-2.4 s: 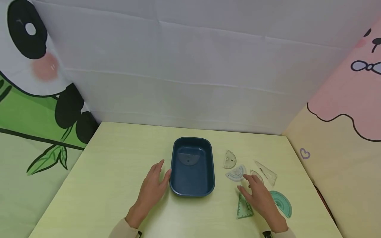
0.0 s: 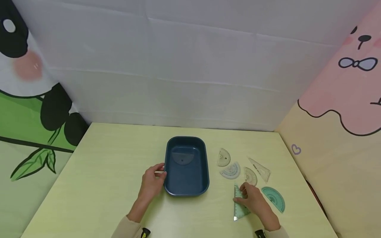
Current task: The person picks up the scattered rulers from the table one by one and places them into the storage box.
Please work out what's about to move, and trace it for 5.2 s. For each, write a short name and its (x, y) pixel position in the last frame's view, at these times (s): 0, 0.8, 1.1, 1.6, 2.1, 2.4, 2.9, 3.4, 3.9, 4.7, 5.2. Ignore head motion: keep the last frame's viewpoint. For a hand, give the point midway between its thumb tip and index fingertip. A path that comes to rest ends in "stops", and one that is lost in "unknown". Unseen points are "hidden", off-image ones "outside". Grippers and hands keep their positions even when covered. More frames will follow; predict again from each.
dark blue storage box: (186, 167) (187, 169) (188, 171) (189, 175) (190, 178) stops
green triangle ruler: (239, 206) (245, 205) (243, 201) (240, 196) (236, 191) (233, 187) (224, 184) (209, 185) (202, 186) (194, 189) (194, 190)
left hand: (160, 168) (160, 170) (161, 173) (163, 176) (164, 179) stops
right hand: (231, 195) (233, 192) (234, 188) (233, 181) (230, 175) (226, 172) (217, 169) (204, 170) (196, 173) (187, 180) (186, 181)

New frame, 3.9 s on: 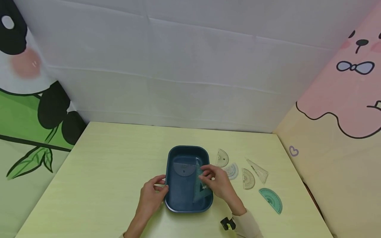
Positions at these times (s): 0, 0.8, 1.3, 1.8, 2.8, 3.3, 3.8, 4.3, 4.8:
green triangle ruler: (201, 186) (192, 189) stops
right hand: (195, 173) (185, 180) (184, 181) (185, 183) (185, 180) (185, 179) (190, 175) (198, 168) (209, 165)

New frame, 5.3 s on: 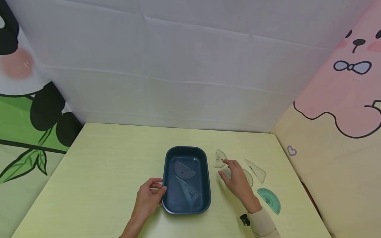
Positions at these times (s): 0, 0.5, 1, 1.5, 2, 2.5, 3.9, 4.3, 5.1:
right hand: (216, 166) (224, 168) (231, 169) (237, 172) (241, 175) (241, 177) (243, 176) (244, 174) (241, 170)

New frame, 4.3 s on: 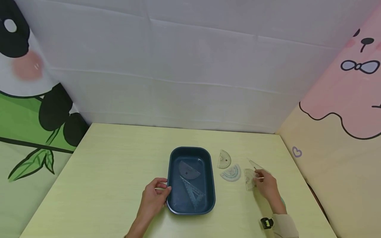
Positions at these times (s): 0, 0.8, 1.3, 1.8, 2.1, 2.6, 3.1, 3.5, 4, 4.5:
clear gray-tinted protractor: (250, 179) (247, 177) (243, 174) (238, 172) (235, 171) (230, 170) (223, 171) (214, 173) (204, 177) (195, 181)
right hand: (248, 175) (246, 171) (242, 169) (237, 167) (234, 166) (228, 165) (220, 166) (212, 168) (202, 172) (193, 177)

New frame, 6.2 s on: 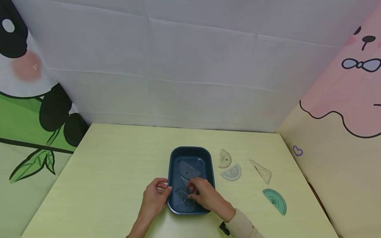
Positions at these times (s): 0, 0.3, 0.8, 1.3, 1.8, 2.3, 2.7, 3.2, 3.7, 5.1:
right hand: (182, 191) (182, 192) (183, 193) (184, 193) (184, 184) (189, 177) (195, 171) (207, 166) (218, 165) (231, 170)

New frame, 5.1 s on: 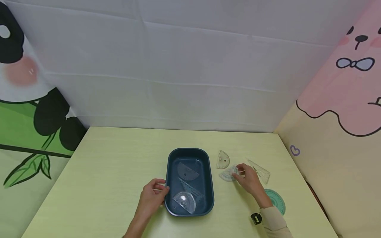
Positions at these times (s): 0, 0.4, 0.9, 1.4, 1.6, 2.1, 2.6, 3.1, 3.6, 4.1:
pale blue protractor: (229, 174) (228, 174) (231, 173) (232, 174) (233, 174) (233, 174) (234, 173) (236, 173) (237, 174) (237, 176)

